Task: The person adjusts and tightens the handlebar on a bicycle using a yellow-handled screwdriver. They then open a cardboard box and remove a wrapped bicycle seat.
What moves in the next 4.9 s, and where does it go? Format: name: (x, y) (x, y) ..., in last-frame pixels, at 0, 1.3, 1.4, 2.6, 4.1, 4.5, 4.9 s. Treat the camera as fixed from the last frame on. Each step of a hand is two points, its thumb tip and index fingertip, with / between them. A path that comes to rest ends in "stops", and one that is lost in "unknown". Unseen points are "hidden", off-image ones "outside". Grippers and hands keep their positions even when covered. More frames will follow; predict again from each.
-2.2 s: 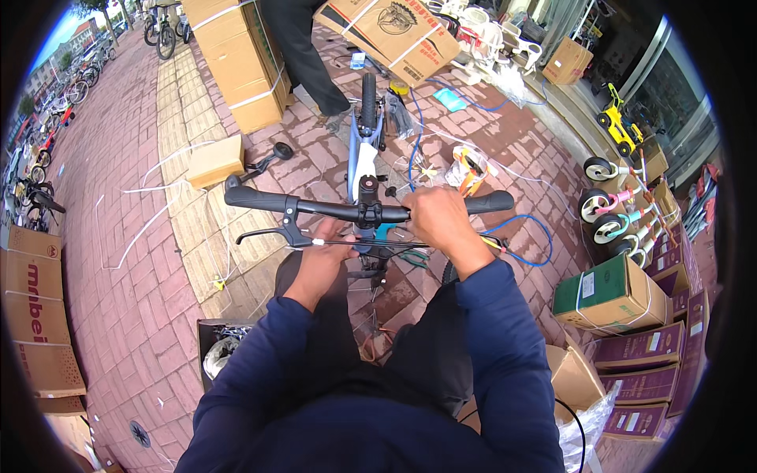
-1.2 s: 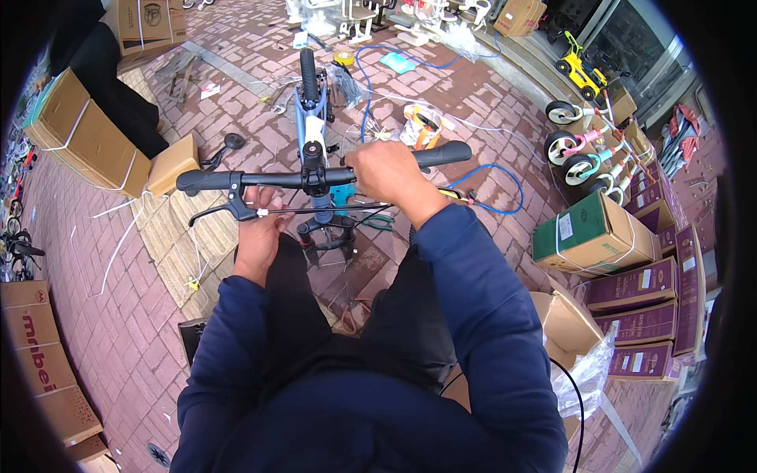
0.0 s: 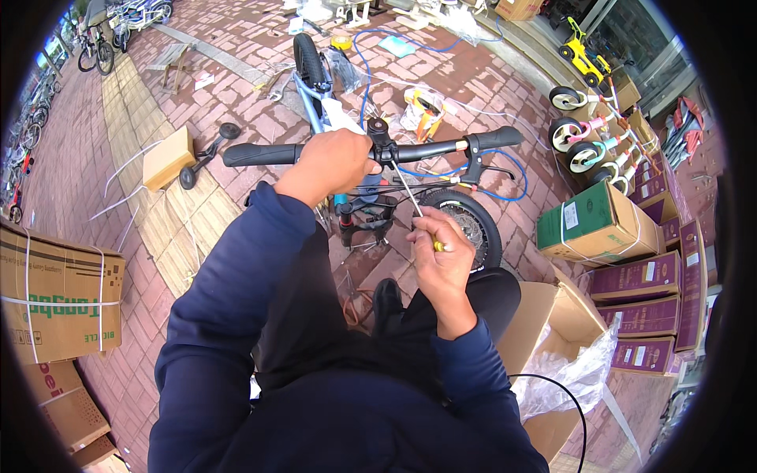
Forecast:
yellow-handled T-shaped screwdriver: (423, 218) (404, 206) (408, 207) (413, 215) (406, 208) (389, 195) (397, 209)
right hand: (420, 228)/(416, 218) (401, 216)/(394, 197) (403, 211)/(400, 195) (405, 226)/(410, 192) (398, 215)/(395, 189) (380, 241)/(396, 205) (395, 251)/(402, 244)

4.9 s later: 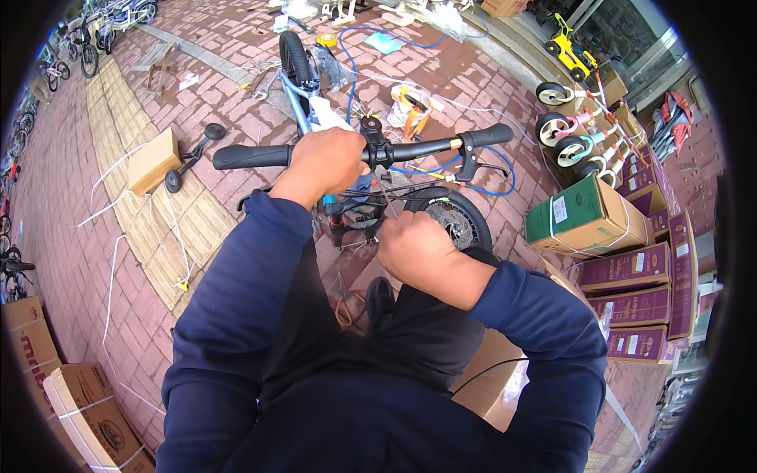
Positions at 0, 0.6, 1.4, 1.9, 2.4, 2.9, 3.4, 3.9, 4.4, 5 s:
yellow-handled T-shaped screwdriver: (392, 209) (399, 213) (394, 219) (388, 211) (395, 230) (405, 229) (394, 219) (412, 218) (410, 199) (406, 196)
left hand: (361, 169)/(350, 159) (363, 169)/(354, 155) (362, 169)/(352, 156) (362, 170)/(351, 157) (364, 170)/(352, 157) (364, 170)/(352, 156) (360, 167)/(348, 151) (362, 172)/(349, 158) (383, 170)/(353, 162) (385, 167)/(354, 161)
right hand: (390, 251)/(398, 244) (381, 233)/(390, 201) (378, 230)/(385, 203) (380, 256)/(388, 252) (361, 242)/(390, 256) (381, 228)/(406, 241) (368, 231)/(389, 238) (390, 226)/(405, 248) (381, 219)/(408, 231) (372, 214)/(390, 228)

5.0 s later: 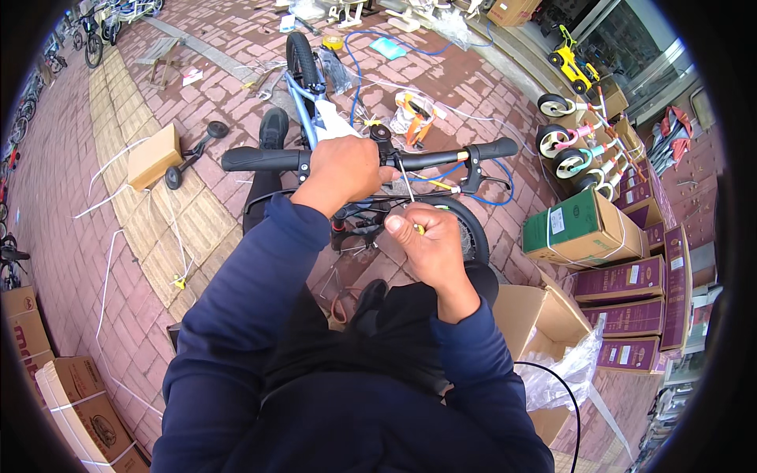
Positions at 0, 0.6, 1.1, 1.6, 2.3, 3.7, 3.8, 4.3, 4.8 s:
yellow-handled T-shaped screwdriver: (414, 207) (445, 200) (427, 179) (428, 163) (407, 169) (448, 138) (441, 132) (390, 180) (397, 197)
left hand: (392, 176)/(361, 168) (311, 164)/(298, 143) (313, 168)/(301, 147) (318, 168)/(306, 154) (325, 163)/(307, 160) (323, 161)/(304, 158) stops
right hand: (381, 223)/(397, 237) (423, 207)/(430, 192) (406, 182)/(409, 172) (406, 185)/(400, 169) (418, 192)/(422, 173) (392, 185)/(404, 184) (395, 183)/(403, 183) (374, 177)/(386, 193) (374, 212)/(394, 197)

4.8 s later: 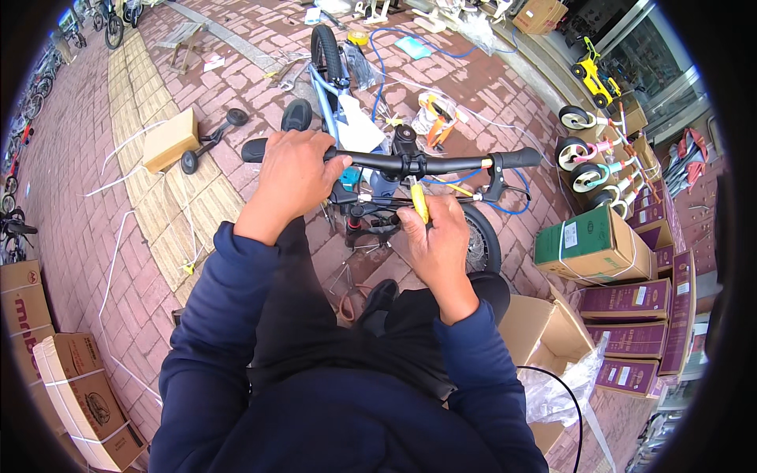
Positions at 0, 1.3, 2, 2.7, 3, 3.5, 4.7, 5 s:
yellow-handled T-shaped screwdriver: (419, 200) (411, 183) (409, 181) (409, 183) (409, 179) (424, 189) (422, 178) (430, 197)
left hand: (344, 159)/(329, 148) (340, 147)/(314, 152) (338, 154)/(322, 154) (336, 154)/(324, 153) (336, 153)/(323, 152) (339, 154)/(332, 144) (385, 173)/(372, 161) (386, 173)/(373, 161)
right hand: (395, 214)/(416, 200) (398, 188)/(421, 190) (397, 183)/(421, 185) (401, 194)/(425, 198) (400, 183)/(413, 199) (413, 191)/(427, 202) (422, 176)/(422, 195) (421, 199)/(433, 210)

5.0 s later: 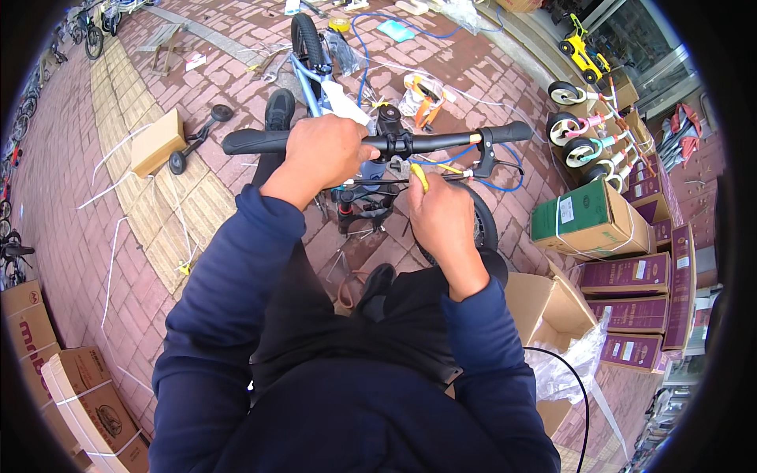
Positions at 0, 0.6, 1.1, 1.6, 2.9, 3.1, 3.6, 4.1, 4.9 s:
yellow-handled T-shaped screwdriver: (419, 176) (408, 174) (399, 186) (397, 176) (389, 192) (378, 189) (487, 188) (437, 211) (370, 252)
left hand: (372, 154)/(357, 143) (372, 155)/(358, 143) (371, 153)/(357, 144) (372, 154)/(358, 144) (372, 156)/(358, 144) (371, 152)/(358, 139) (325, 165)/(340, 121) (320, 168)/(336, 126) (304, 238)/(302, 226)
right hand: (409, 178)/(423, 189) (400, 181)/(419, 191) (408, 170)/(389, 191) (387, 181)/(402, 187) (392, 169)/(386, 192) (403, 168)/(371, 181) (474, 182)/(464, 190) (426, 209)/(422, 221) (365, 258)/(375, 259)

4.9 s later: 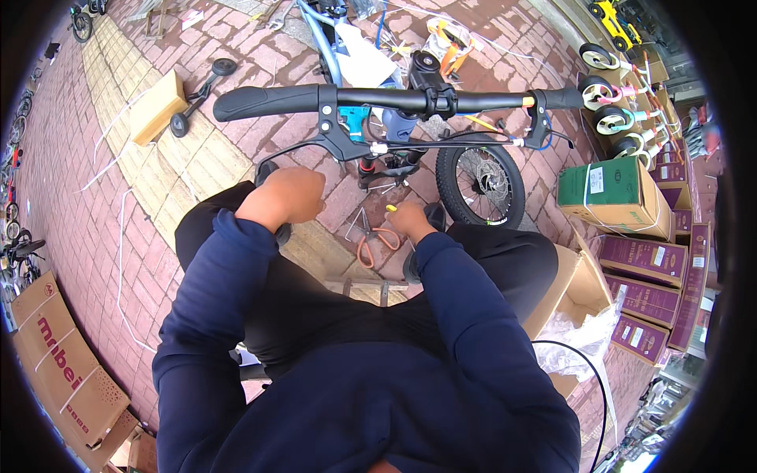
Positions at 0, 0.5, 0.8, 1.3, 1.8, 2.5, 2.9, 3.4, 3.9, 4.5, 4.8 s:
light blue bicycle with black handlebar: (433, 101) (433, 101) (433, 101) (432, 99) (408, 90) (426, 97) (423, 97) (423, 70) (389, 119) (431, 101) (427, 102)
silver hex key: hidden hidden hidden (370, 150) (376, 104) (355, 119) (322, 132) (322, 104) (322, 78) (581, 86) (550, 140)
left hand: (322, 203)/(319, 189) (358, 201)/(358, 193) (358, 194)/(368, 179) (299, 93)/(333, 84) (307, 89)/(342, 73) (308, 93)/(342, 79) (305, 89)/(342, 80) (317, 87)/(340, 80) (325, 98)/(348, 92) (464, 192)/(454, 191) (520, 162)/(517, 98)
right hand: (386, 216)/(397, 217) (360, 225)/(364, 225) (340, 234)/(339, 232) (398, 184)/(406, 173) (409, 120)/(418, 112) (397, 188)/(377, 139) (295, 211)/(301, 198) (259, 34)/(287, 39) (343, 79)/(317, 65) (581, 102)/(581, 87) (558, 128)/(567, 130)

